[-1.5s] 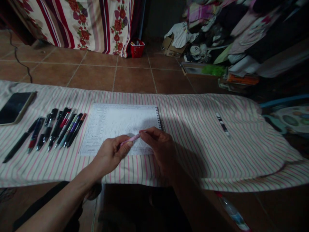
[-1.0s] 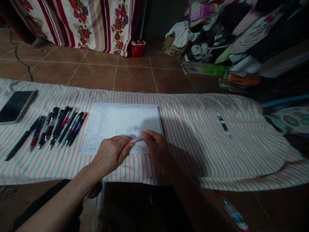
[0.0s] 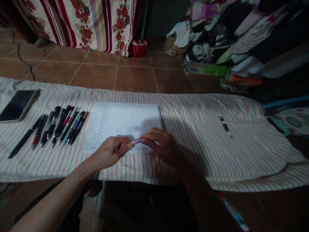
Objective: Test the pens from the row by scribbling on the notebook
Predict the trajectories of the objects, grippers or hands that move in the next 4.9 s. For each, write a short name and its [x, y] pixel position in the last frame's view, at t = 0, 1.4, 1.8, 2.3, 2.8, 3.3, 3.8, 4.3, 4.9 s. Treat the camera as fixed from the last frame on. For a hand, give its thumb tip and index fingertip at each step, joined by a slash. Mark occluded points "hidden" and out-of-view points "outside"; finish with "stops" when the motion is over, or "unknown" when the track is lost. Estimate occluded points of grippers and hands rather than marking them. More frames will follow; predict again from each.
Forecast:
left hand: [133, 145]/[128, 153] [133, 142]/[129, 150] [132, 143]/[127, 150] [130, 144]/[130, 145] [132, 140]/[128, 148] [132, 142]/[127, 149] [132, 143]/[130, 143] [132, 140]/[129, 147] [131, 142]/[128, 149]
right hand: [141, 141]/[139, 142] [142, 136]/[139, 133] [140, 136]/[138, 140] [138, 133]/[143, 148] [139, 135]/[138, 132] [140, 134]/[139, 138] [140, 130]/[143, 145] [141, 131]/[139, 129] [141, 135]/[140, 138]

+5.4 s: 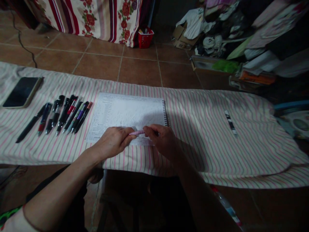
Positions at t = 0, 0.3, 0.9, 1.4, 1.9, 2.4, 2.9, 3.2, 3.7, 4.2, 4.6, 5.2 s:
left hand: [135, 136]/[132, 141] [136, 138]/[137, 133] [138, 136]/[138, 134] [136, 137]/[136, 136] [135, 140]/[134, 137] [137, 136]/[136, 135] [135, 137]/[134, 138] [133, 140]/[132, 138] [134, 139]/[134, 135] [137, 133]/[136, 136] [144, 131]/[141, 136] [143, 131]/[142, 136]
right hand: [144, 127]/[145, 138] [144, 127]/[146, 140] [145, 125]/[145, 136] [144, 132]/[145, 134] [144, 131]/[146, 143] [145, 126]/[142, 134] [144, 132]/[142, 132] [143, 134]/[141, 138] [143, 131]/[144, 143] [156, 118]/[146, 120] [147, 123]/[143, 119] [146, 122]/[142, 121]

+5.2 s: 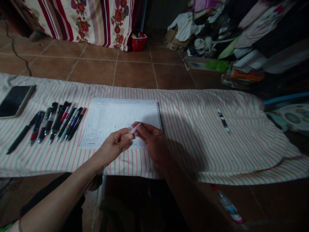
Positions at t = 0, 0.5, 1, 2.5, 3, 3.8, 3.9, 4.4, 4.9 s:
pink pen: [133, 131] [132, 130] [133, 131] [138, 127] [146, 126] [148, 123] [148, 122] [141, 125] [142, 125]
left hand: [136, 134]/[136, 139] [134, 132]/[135, 137] [134, 133]/[135, 135] [135, 131]/[137, 126] [141, 132]/[142, 131] [142, 128]/[143, 124] [139, 127]/[142, 121] [134, 130]/[135, 129] [134, 131]/[133, 132]
right hand: [139, 125]/[135, 124] [138, 123]/[136, 125] [136, 126]/[132, 124] [141, 120]/[144, 125] [148, 120]/[151, 124] [151, 118]/[152, 121] [150, 118]/[151, 121] [144, 119]/[146, 121] [144, 121]/[145, 123]

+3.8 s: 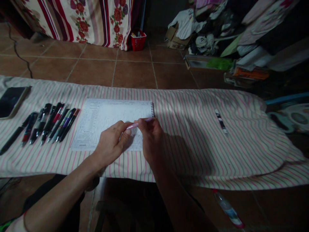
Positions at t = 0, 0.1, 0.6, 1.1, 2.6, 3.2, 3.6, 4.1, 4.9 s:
pink pen: [138, 124] [137, 124] [130, 126] [131, 127] [132, 126] [131, 127] [129, 128] [133, 128] [131, 127]
left hand: [130, 130]/[133, 125] [127, 130]/[133, 123] [123, 132]/[125, 131] [123, 133]/[121, 134] [124, 135]/[131, 128] [125, 129]/[127, 134] [124, 132]/[126, 139] [129, 134]/[129, 128] [127, 133]/[128, 130]
right hand: [139, 120]/[142, 123] [139, 120]/[141, 123] [133, 121]/[136, 123] [132, 123]/[135, 125] [136, 120]/[136, 125] [136, 119]/[136, 124] [133, 120]/[134, 125] [140, 120]/[140, 124] [134, 119]/[135, 124]

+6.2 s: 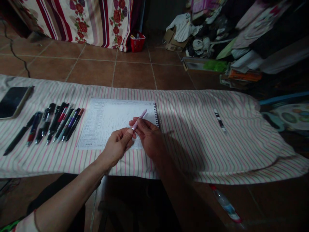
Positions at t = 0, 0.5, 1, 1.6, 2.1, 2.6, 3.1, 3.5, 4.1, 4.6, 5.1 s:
pink pen: [136, 124] [123, 122] [154, 115] [154, 102] [158, 103] [155, 105] [154, 104] [162, 104] [159, 105] [159, 105] [164, 106]
left hand: [135, 129]/[134, 138] [124, 123]/[128, 133] [116, 124]/[125, 132] [128, 134]/[131, 130] stops
right hand: [139, 118]/[134, 120] [136, 124]/[136, 111] [140, 110]/[138, 105] [143, 99]/[141, 107] [143, 101]/[143, 105] [142, 103]/[140, 107] [140, 104]/[138, 108] [149, 101]/[146, 105] [147, 103]/[144, 108] [145, 103]/[144, 105] [155, 105]/[154, 114]

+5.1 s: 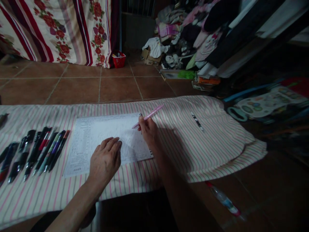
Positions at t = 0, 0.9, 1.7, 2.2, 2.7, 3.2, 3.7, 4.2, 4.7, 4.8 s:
pink pen: [148, 117] [193, 119] [216, 119] [209, 118] [205, 118] [200, 119] [200, 119] [198, 119] hidden hidden
right hand: [140, 117]/[141, 125] [188, 125]/[187, 124] [213, 127]/[216, 125] [209, 126]/[209, 125] unknown

